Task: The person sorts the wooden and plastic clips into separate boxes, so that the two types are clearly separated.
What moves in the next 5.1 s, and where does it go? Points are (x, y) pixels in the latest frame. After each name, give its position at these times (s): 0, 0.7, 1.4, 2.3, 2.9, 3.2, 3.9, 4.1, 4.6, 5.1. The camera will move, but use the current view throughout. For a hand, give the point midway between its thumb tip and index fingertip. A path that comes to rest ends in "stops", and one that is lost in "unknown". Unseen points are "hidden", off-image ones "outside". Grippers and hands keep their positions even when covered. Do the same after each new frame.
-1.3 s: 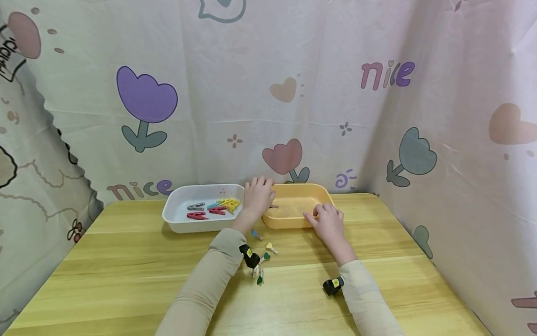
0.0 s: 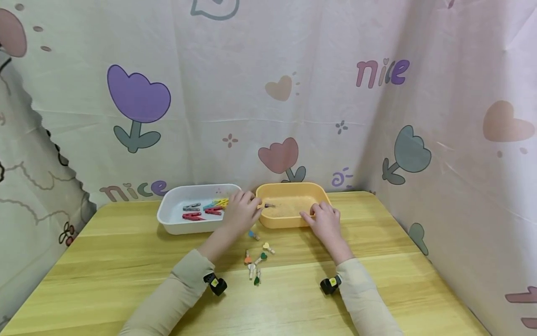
wooden clip with blue decoration: (253, 235) (253, 235) (255, 237) (256, 237) (258, 237) (262, 237) (270, 226) (274, 219) (277, 207) (278, 198)
left hand: (255, 208) (249, 227) (249, 234) (252, 235) (254, 236) (257, 237) (266, 228) (268, 222) (270, 208) (273, 199)

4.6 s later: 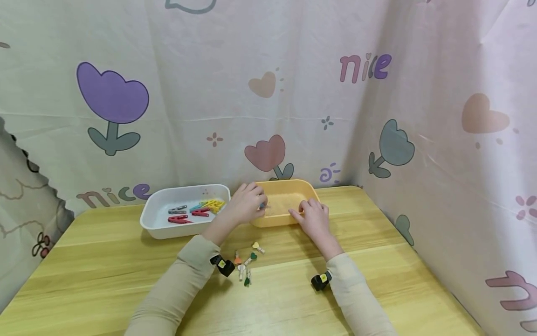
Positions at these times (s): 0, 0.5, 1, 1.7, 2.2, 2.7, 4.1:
wooden clip with blue decoration: (265, 206) (266, 197) (266, 189) (262, 184) (261, 184) (270, 199) (270, 199)
left hand: (258, 208) (260, 198) (261, 190) (257, 186) (256, 186) (255, 187) (246, 199)

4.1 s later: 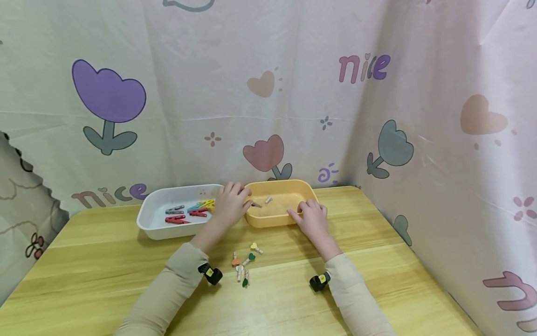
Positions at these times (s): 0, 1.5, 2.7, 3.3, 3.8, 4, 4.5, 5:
wooden clip with orange decoration: (236, 259) (236, 259) (236, 259) (237, 256) (238, 252) (238, 251) (239, 246) (244, 242)
left hand: (245, 199) (233, 236) (229, 258) (227, 258) (226, 254) (227, 252) (227, 246) (231, 243)

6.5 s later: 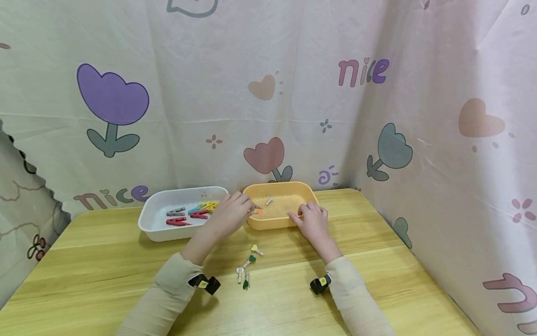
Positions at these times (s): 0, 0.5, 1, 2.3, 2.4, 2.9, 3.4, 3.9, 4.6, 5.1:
wooden clip with orange decoration: (258, 212) (262, 203) (262, 196) (262, 187) (262, 187) (261, 187) (260, 200) stops
left hand: (246, 213) (251, 207) (251, 200) (252, 191) (252, 191) (250, 192) (249, 191) (248, 192) (245, 198) (241, 207)

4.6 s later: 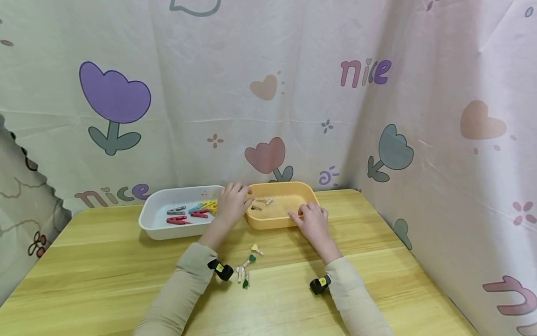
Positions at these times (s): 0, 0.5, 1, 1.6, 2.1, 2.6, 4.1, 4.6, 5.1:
left hand: (246, 198) (241, 206) (240, 215) (236, 231) (235, 248) (234, 262) (236, 274) (235, 274) (234, 270)

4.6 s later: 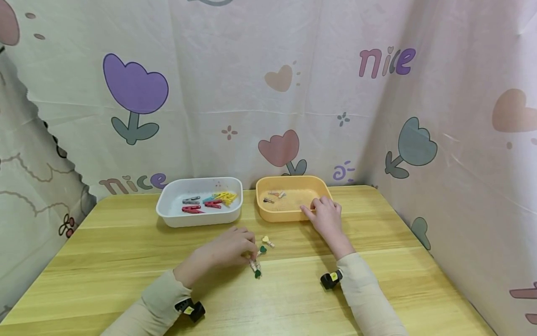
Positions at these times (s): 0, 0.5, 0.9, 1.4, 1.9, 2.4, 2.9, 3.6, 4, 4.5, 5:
wooden clip with white decoration: (253, 265) (252, 260) (252, 253) (254, 244) (259, 232) (267, 219) (274, 204) (279, 191) (280, 185) (282, 180) (284, 178)
left hand: (245, 264) (244, 261) (243, 254) (243, 245) (248, 234) (256, 222) (264, 207) (270, 194) (271, 189) (274, 185) (276, 183)

